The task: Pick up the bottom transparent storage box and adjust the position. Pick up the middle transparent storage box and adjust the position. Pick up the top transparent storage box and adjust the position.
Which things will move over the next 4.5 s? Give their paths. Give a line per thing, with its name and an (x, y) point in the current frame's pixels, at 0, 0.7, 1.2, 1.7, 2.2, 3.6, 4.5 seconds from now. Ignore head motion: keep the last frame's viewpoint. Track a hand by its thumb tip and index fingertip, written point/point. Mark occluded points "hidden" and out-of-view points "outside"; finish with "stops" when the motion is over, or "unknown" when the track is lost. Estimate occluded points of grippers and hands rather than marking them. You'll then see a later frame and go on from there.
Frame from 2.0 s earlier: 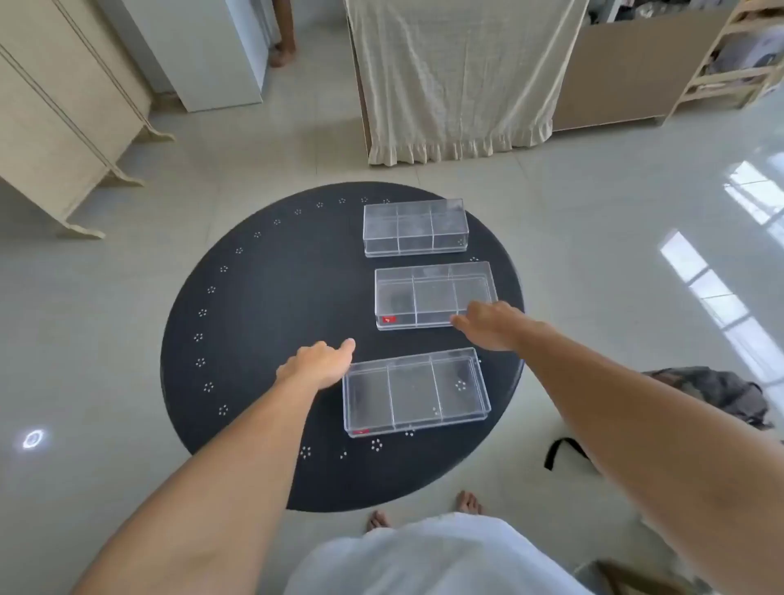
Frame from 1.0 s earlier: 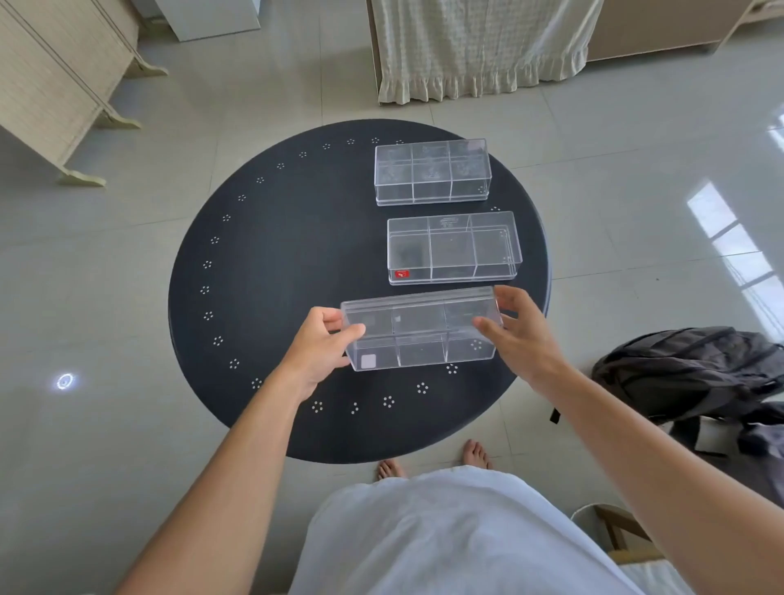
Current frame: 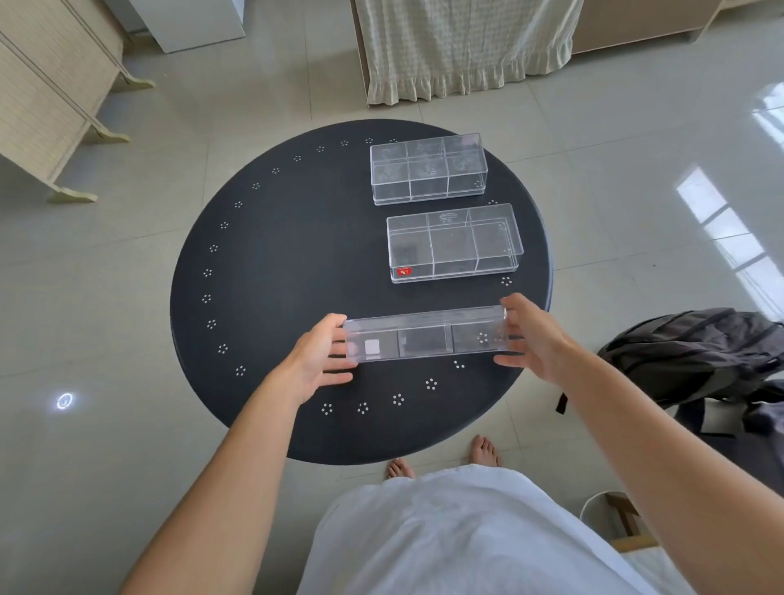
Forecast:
transparent three-compartment storage box: (425, 335) (414, 339) (413, 347) stops
transparent three-compartment storage box: (453, 243) (453, 243) (453, 243) (451, 244) (451, 225) (444, 231) (441, 236)
left hand: (344, 319)/(359, 337) (347, 361)/(344, 325) (334, 268)/(323, 267) (387, 214)/(389, 240) (388, 199)/(389, 221) (390, 242)/(386, 222) (372, 146)/(371, 167)
right hand: (498, 306)/(484, 320) (479, 342)/(461, 316) (527, 248)/(542, 245) (506, 198)/(506, 224) (507, 187)/(501, 202) (501, 239)/(496, 215) (479, 141)/(487, 155)

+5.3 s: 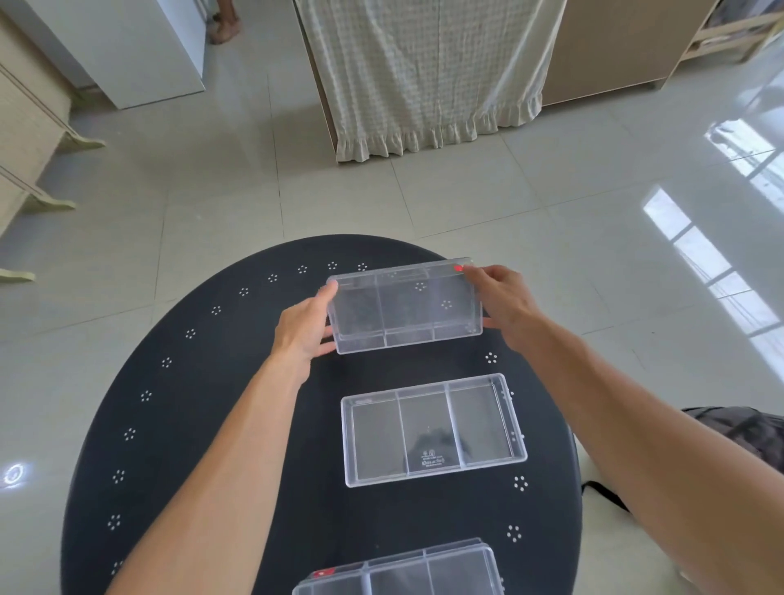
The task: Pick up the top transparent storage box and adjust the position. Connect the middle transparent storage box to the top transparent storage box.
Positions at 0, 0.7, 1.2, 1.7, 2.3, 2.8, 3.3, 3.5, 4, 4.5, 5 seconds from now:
transparent three-compartment storage box: (432, 429) (432, 429) (432, 429) (432, 429) (432, 429) (432, 429) (432, 429) (432, 429) (432, 429) (432, 429) (418, 437)
transparent three-compartment storage box: (404, 305) (403, 308) (397, 312) (398, 325) (357, 332) (263, 355) (177, 381) (161, 387) stops
left hand: (337, 285)/(340, 297) (326, 288)/(336, 304) (328, 308)/(332, 296) (338, 346)/(326, 303) (294, 350)/(287, 318) (196, 383)/(189, 351) (101, 413)/(97, 389) (83, 419)/(81, 396) (75, 421)/(74, 399) (137, 406)/(131, 385) (350, 449)/(354, 412)
right hand: (460, 262)/(463, 278) (472, 272)/(466, 285) (471, 295)/(460, 295) (460, 327)/(463, 301) (405, 334)/(411, 291) (310, 354)/(315, 309) (221, 379)/(231, 332) (206, 385)/(218, 337) (199, 389)/(212, 337) (267, 384)/(282, 336) (457, 415)/(469, 377)

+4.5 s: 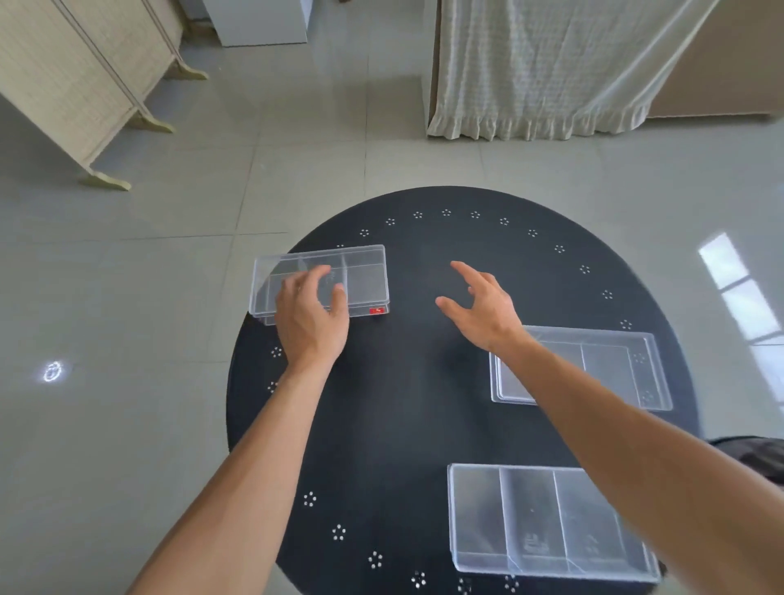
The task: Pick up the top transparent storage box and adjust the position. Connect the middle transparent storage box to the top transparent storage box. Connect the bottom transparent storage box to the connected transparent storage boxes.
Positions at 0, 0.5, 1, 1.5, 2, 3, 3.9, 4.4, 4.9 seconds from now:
transparent three-compartment storage box: (545, 521) (545, 521) (545, 521) (545, 521) (545, 521) (545, 521) (545, 521) (524, 502) (430, 456)
transparent three-compartment storage box: (581, 367) (569, 371) (536, 363) (421, 363) (336, 359) (324, 344) stops
left hand: (336, 286)/(328, 269) (512, 365)/(514, 337) (476, 362)/(483, 335) (349, 361)/(332, 331) (264, 352)/(239, 334) (255, 329)/(249, 311) (456, 472)/(442, 432) (458, 479)/(458, 460) (358, 441)/(354, 420)
right hand: (441, 295)/(453, 259) (612, 359)/(623, 330) (588, 371)/(596, 338) (483, 352)/(483, 334) (398, 338)/(412, 310) (381, 326)/(373, 306) (591, 462)/(588, 430) (620, 491)/(597, 457) (510, 431)/(493, 404)

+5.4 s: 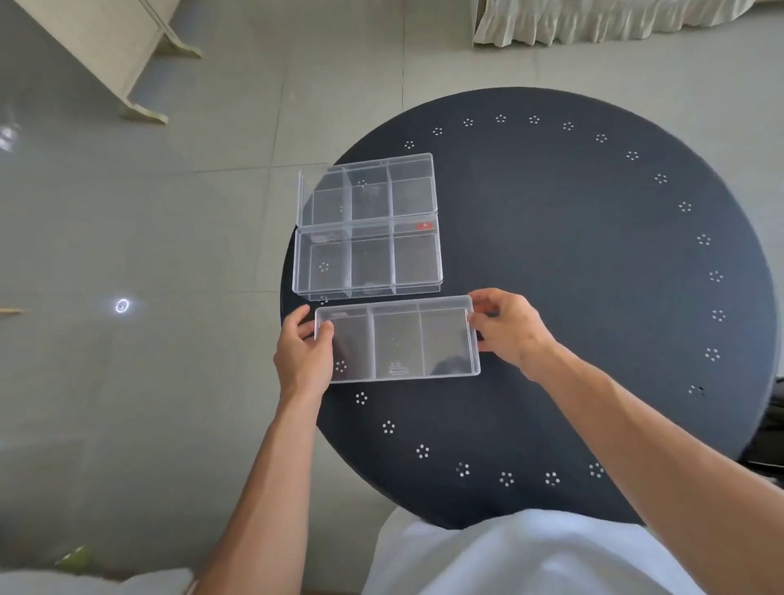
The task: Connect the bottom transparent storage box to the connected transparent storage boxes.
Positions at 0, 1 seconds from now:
transparent three-compartment storage box: (397, 340) (375, 322)
left hand: (324, 323)/(309, 306) (300, 303)/(293, 287)
right hand: (474, 315)/(460, 304) (449, 297)/(428, 282)

